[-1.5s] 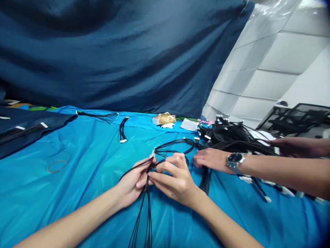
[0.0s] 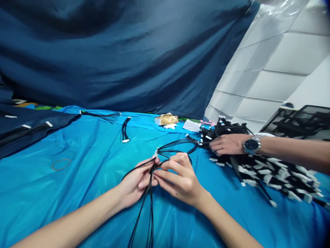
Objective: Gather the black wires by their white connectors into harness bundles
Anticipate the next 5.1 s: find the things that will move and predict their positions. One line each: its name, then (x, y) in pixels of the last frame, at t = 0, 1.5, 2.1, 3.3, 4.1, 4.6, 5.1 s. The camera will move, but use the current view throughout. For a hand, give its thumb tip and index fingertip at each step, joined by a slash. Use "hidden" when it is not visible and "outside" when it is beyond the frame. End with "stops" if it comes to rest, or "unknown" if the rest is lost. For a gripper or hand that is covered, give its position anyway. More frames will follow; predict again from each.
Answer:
left hand: (154, 161)/(158, 160) (157, 158)/(160, 165) (156, 160)/(157, 165) (156, 160)/(158, 163) (152, 157)/(156, 159) (149, 154)/(153, 157) (154, 154)/(157, 157)
right hand: (157, 176)/(156, 173) (162, 176)/(157, 178) (160, 177)/(156, 176) (159, 176)/(153, 171) (163, 172)/(161, 171) (167, 175)/(165, 175) (163, 171)/(158, 168)

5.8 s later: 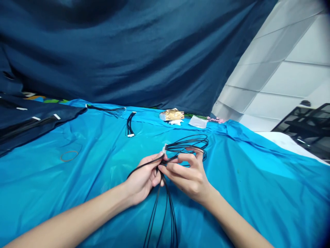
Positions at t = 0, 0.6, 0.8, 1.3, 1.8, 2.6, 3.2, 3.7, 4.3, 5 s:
black wire harness with white connectors: (162, 163) (159, 160) (158, 160) (159, 160) (161, 161) (158, 159) (158, 157) (160, 157) (156, 155) (157, 156)
left hand: (164, 155)/(167, 159) (161, 154)/(164, 153) (159, 152)/(162, 153) (160, 150)/(163, 155) (163, 152)/(167, 158) (158, 151)/(163, 153) (157, 151)/(161, 152) (158, 152)/(162, 153) (154, 149)/(155, 148) (155, 149)/(157, 149)
right hand: (166, 171)/(160, 168) (184, 156)/(180, 151) (206, 141)/(200, 141) (193, 153)/(192, 150) (176, 160)/(174, 165) (203, 152)/(203, 149) (276, 136)/(270, 142) (269, 132)/(272, 139) (191, 174)/(192, 169) (179, 167)/(181, 168)

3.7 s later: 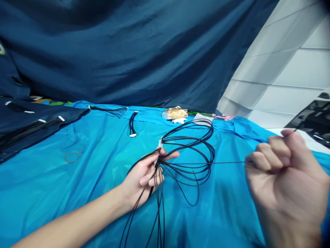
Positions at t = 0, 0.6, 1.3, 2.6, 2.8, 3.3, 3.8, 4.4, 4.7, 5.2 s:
black wire harness with white connectors: (160, 159) (156, 157) (157, 158) (157, 156) stops
left hand: (159, 153)/(163, 154) (155, 150)/(156, 149) (156, 150)/(158, 150) (155, 150)/(158, 150) (155, 150)/(157, 150) (154, 148)/(157, 149) (153, 148)/(156, 148) (154, 148)/(157, 149) stops
right hand: (288, 129)/(291, 138) (195, 178)/(196, 172) (182, 169)/(184, 171) (194, 161)/(188, 147) (205, 163)/(199, 151) (306, 182)/(243, 191) (201, 223)/(193, 205) (172, 180)/(167, 182) (177, 179)/(169, 177) (181, 172)/(173, 168)

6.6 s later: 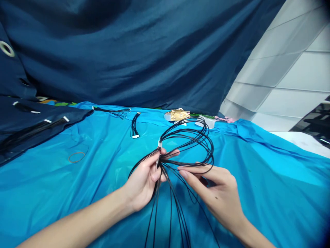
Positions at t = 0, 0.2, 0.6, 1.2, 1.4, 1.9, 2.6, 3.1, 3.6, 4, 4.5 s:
right hand: (182, 173)/(177, 171) (179, 175)/(175, 169) (180, 177)/(175, 172) (182, 177)/(178, 168) (182, 178)/(175, 166) (181, 181)/(176, 164) (182, 183)/(173, 164) (185, 183)/(170, 167) (183, 183)/(174, 162) (182, 190)/(175, 163) (186, 177)/(181, 149)

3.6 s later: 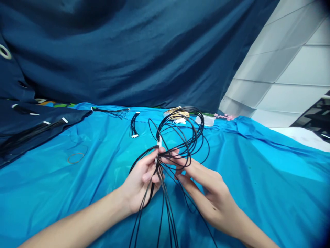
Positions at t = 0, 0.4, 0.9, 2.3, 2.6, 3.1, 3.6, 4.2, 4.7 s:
black wire harness with white connectors: (159, 157) (160, 157) (157, 155) (147, 143) (148, 146) (149, 147) (141, 143) (144, 144) hidden
left hand: (157, 151)/(164, 150) (158, 152)/(166, 151) (156, 147)/(163, 149) (146, 136)/(149, 136) (148, 138)/(151, 138) (148, 139)/(150, 139) (139, 134)/(141, 136) (143, 136)/(144, 139) (197, 201)/(216, 167)
right hand: (182, 181)/(171, 160) (180, 188)/(173, 161) (184, 175)/(179, 147) (195, 152)/(189, 143) (196, 150)/(190, 145) (196, 152)/(189, 146) (179, 182)/(166, 160) unknown

